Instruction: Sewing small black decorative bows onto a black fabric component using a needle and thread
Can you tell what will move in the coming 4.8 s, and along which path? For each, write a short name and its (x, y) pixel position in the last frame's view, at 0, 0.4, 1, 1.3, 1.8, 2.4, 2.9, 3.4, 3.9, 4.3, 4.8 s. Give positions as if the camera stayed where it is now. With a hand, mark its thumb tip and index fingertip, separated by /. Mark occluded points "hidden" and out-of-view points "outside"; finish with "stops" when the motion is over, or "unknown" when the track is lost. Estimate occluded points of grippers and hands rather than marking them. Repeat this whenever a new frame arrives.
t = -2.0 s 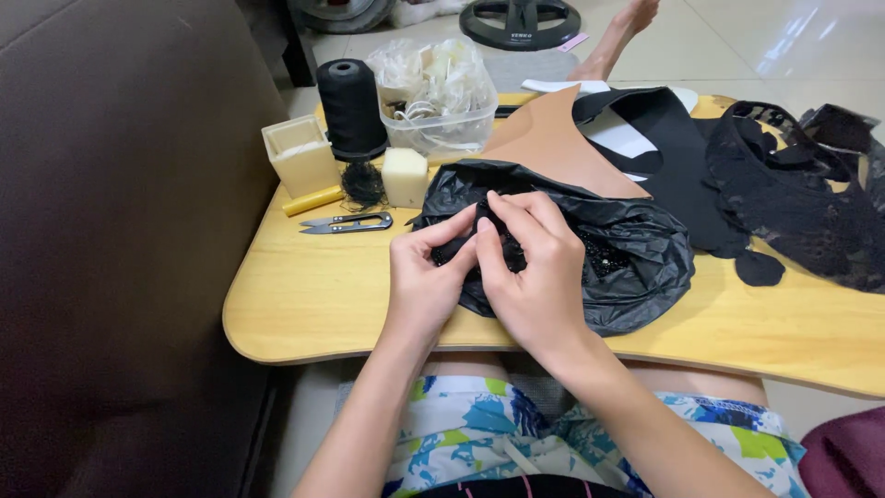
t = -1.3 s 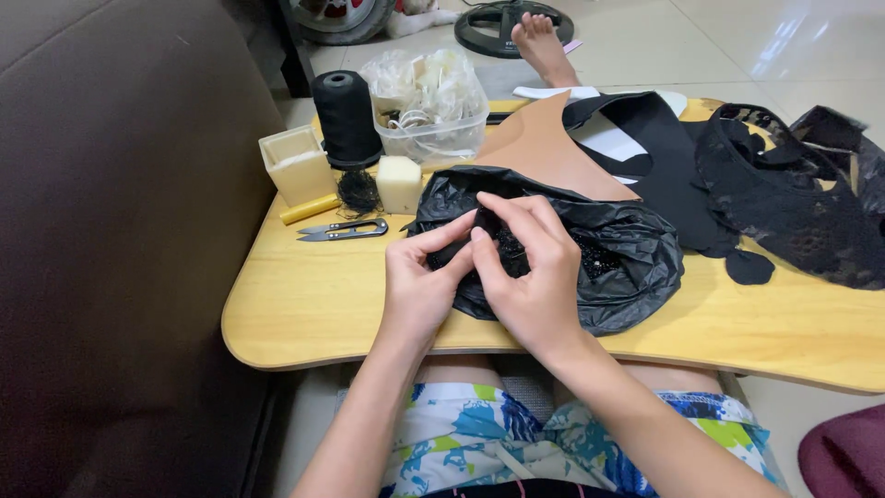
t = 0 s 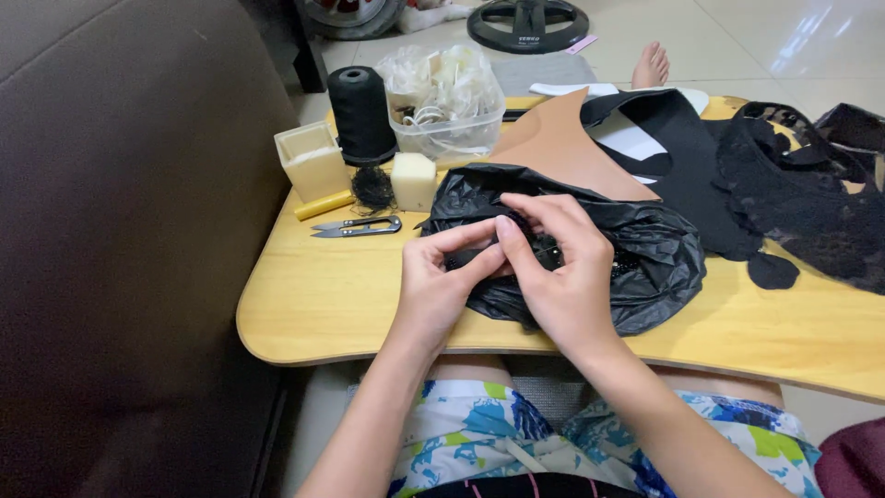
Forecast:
black beaded bow with rhinestone: (503, 225) (530, 213) (548, 210) (552, 211) (546, 220) (549, 224) (509, 224) (501, 223) (306, 253) stops
left hand: (514, 253)/(503, 219) (463, 222)/(478, 212) (495, 222)/(502, 219) (513, 237)/(497, 226) (485, 220)/(491, 216) (489, 226)/(492, 222) (455, 208)/(467, 214) (465, 214)/(460, 214) (294, 256)/(260, 240) (475, 245)/(505, 219) (533, 237)/(533, 183)
right hand: (505, 218)/(503, 199) (558, 196)/(554, 194) (572, 193)/(564, 200) (574, 191)/(567, 199) (572, 198)/(565, 202) (571, 198)/(567, 202) (560, 222)/(553, 230) (556, 226)/(542, 231) (544, 228)/(533, 233) (535, 235)/(531, 235) (656, 201)/(649, 200)

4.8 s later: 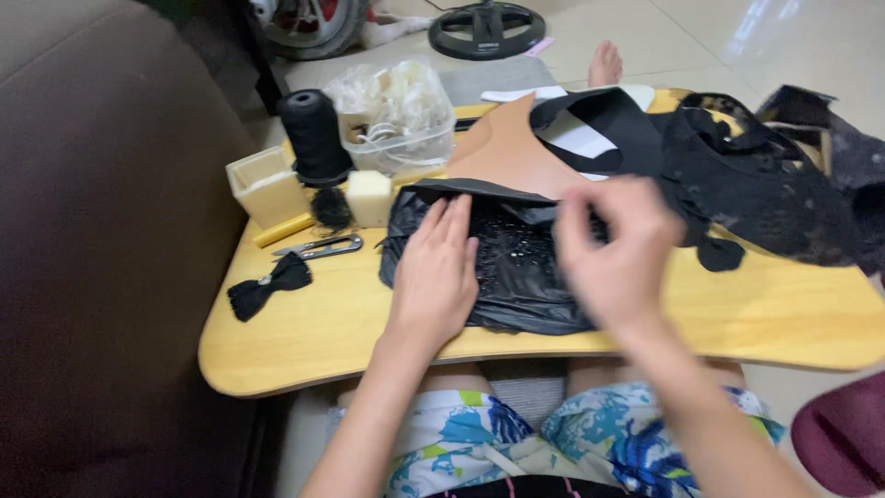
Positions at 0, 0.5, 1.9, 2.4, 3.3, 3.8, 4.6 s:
black lace fabric piece: (750, 183) (750, 183) (679, 191) (699, 160) (774, 168) (766, 181) (758, 158)
left hand: (470, 244)/(465, 192) (457, 244)/(447, 198) (662, 149)/(645, 156) (631, 106)/(635, 100) (652, 174)/(674, 156) (678, 238)/(670, 216) (658, 160)/(653, 155)
right hand: (575, 199)/(568, 199) (669, 247)/(685, 235) (617, 221)/(639, 183) (721, 182)/(727, 185) (723, 170)/(732, 174) (706, 176)/(714, 164) (683, 177)/(729, 146)

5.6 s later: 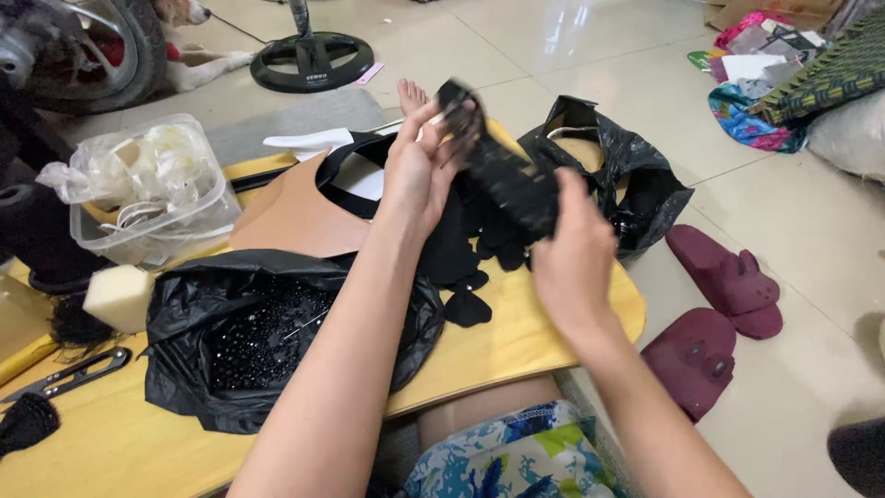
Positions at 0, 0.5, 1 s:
black lace fabric piece: (505, 169) (574, 183) (536, 180)
left hand: (421, 121)/(439, 100) (563, 236)/(546, 189) (510, 244)/(479, 190)
right hand: (557, 238)/(557, 171) (620, 195)/(618, 175) (547, 208)/(553, 194)

